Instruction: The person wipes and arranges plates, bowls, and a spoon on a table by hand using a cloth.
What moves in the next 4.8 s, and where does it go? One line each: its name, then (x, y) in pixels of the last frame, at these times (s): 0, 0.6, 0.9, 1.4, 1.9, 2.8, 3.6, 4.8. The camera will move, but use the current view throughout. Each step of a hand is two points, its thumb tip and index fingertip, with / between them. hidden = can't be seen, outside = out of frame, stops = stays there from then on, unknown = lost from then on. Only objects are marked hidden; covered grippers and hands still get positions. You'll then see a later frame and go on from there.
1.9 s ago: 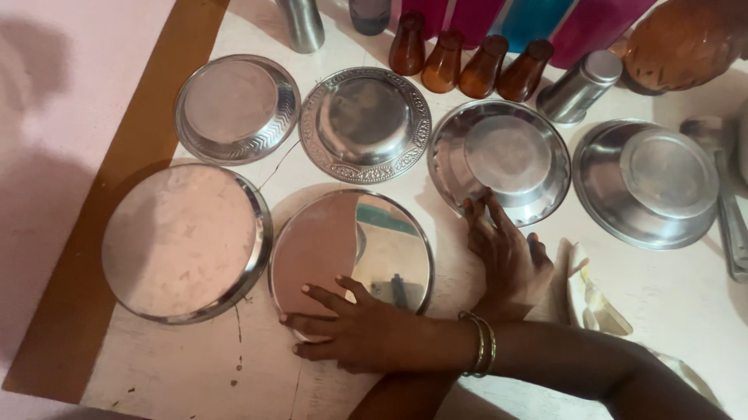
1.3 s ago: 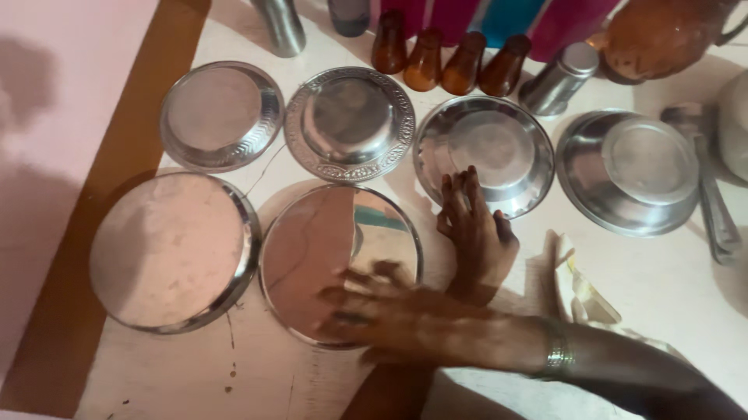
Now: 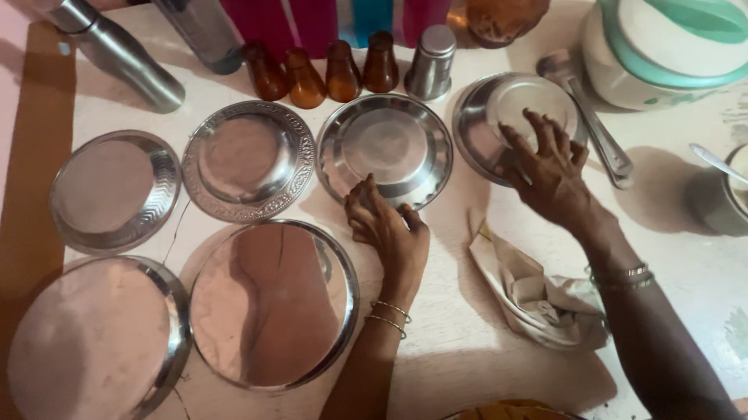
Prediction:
blue plastic bottle: (368, 18) (368, 18) (368, 18) (368, 18) outside outside outside outside
pink plastic bottle: (423, 16) (423, 16) (423, 16) (423, 16) (423, 16) (423, 16) (423, 16) outside
right hand: (501, 174)/(498, 129) (499, 190)/(507, 143) (467, 200)/(463, 148) (386, 48)/(382, 10) outside outside outside outside

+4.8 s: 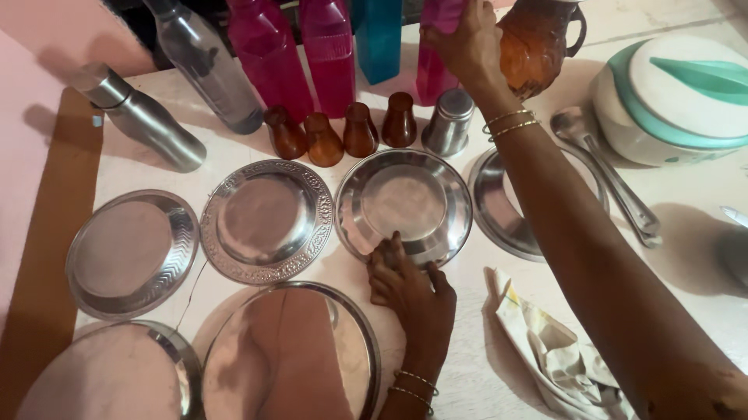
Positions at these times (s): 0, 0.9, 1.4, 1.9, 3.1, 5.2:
pink plastic bottle: (439, 47) (425, 22) (429, 26) (429, 26) (451, 16) hidden
right hand: (428, 32)/outside (417, 9)/outside (355, 50)/(368, 0) unknown

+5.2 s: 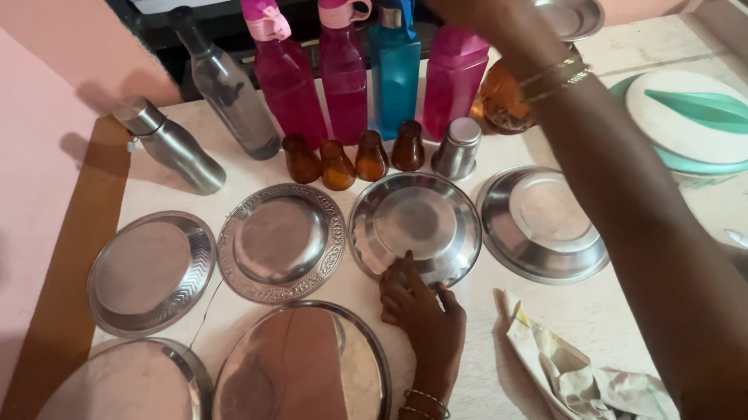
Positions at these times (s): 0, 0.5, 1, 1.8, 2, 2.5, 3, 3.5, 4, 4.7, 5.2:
steel water bottle: (173, 148) (173, 148) (173, 148) (169, 133) (169, 134) (191, 129) (196, 135) (204, 145) stops
left hand: (441, 292)/(407, 255) (440, 290)/(406, 253) (445, 290)/(410, 251) (455, 288)/(412, 250) (457, 288)/(414, 249) (459, 290)/(413, 252) (463, 292)/(414, 253) (452, 290)/(398, 255) stops

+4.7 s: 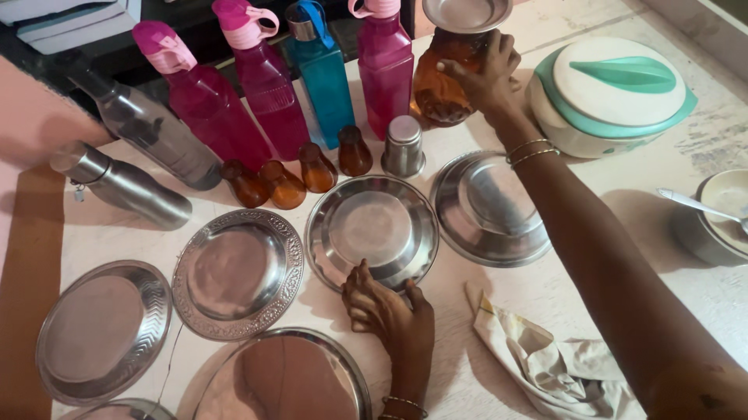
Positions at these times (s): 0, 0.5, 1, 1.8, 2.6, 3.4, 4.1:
pink plastic bottle: (387, 68) (387, 68) (387, 68) (373, 63) (376, 101) stops
amber jug with steel lid: (451, 75) (448, 78) (456, 71) (456, 71) (448, 75) (434, 76) (439, 104)
right hand: (437, 71)/(483, 34) (431, 72)/(492, 39) (378, 81)/(418, 34) (364, 65)/(413, 19) (444, 103)/(493, 48) (428, 99)/(468, 72) (400, 158)/(404, 115)

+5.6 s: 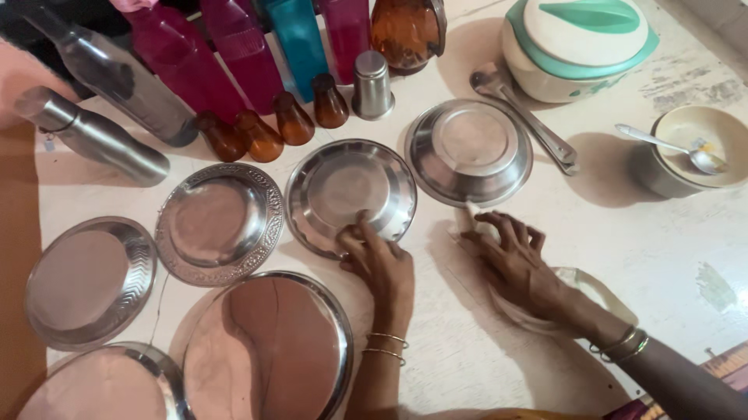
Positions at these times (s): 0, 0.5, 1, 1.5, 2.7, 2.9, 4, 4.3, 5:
fluted steel plate: (351, 198) (351, 198) (351, 198) (351, 198) (348, 194) (346, 193) (341, 183) stops
crumpled white cloth: (549, 297) (549, 297) (549, 297) (545, 284) (471, 261) stops
left hand: (389, 252)/(357, 214) (418, 245)/(416, 223) (412, 246)/(411, 223) (419, 248)/(421, 230) (426, 247)/(416, 226) (425, 247)/(414, 227) (421, 251)/(409, 230) (423, 247)/(410, 225) (430, 239)/(415, 217)
right hand: (471, 270)/(455, 233) (468, 199)/(471, 151) (462, 201)/(469, 148) (492, 327)/(480, 269) (313, 250)/(296, 218) (311, 247)/(295, 215) (259, 294)/(253, 273) (263, 297)/(252, 278) (267, 299)/(253, 279)

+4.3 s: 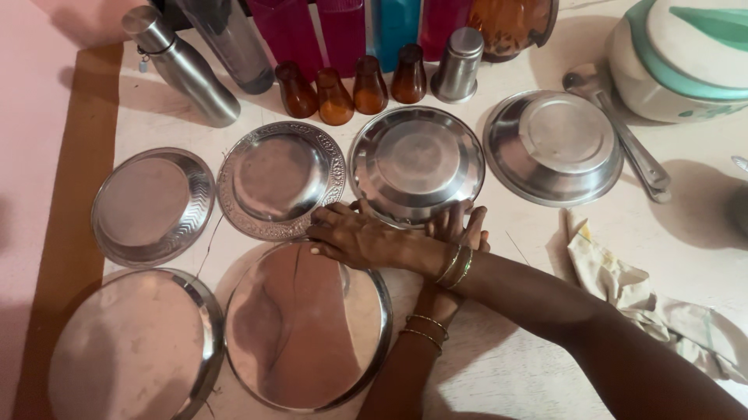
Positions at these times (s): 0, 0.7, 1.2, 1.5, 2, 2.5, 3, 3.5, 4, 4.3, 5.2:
small amber glass: (296, 90) (296, 90) (296, 90) (296, 90) (296, 90) (296, 90) (296, 90) (296, 90) (287, 88) (273, 86) (267, 82)
small amber glass: (333, 97) (333, 97) (333, 97) (333, 97) (333, 97) (333, 97) (333, 97) (333, 97) (329, 81) (327, 71) (313, 80)
left hand: (484, 239)/(473, 214) (492, 233)/(479, 207) (493, 233)/(476, 199) (493, 237)/(481, 204) (479, 224)/(464, 194) (476, 229)/(458, 198) (479, 231)/(463, 196) (471, 225)/(464, 202) (473, 223)/(463, 210) (469, 221)/(455, 202) (464, 223)/(451, 198)
right hand: (317, 254)/(308, 233) (320, 257)/(309, 235) (304, 252)/(293, 227) (228, 214)/(209, 200) (222, 229)/(205, 206) (238, 230)/(215, 204) (239, 222)/(222, 199) (272, 224)/(247, 172) (275, 86)/(254, 59) (279, 87)/(261, 67) (351, 53)/(350, 36)

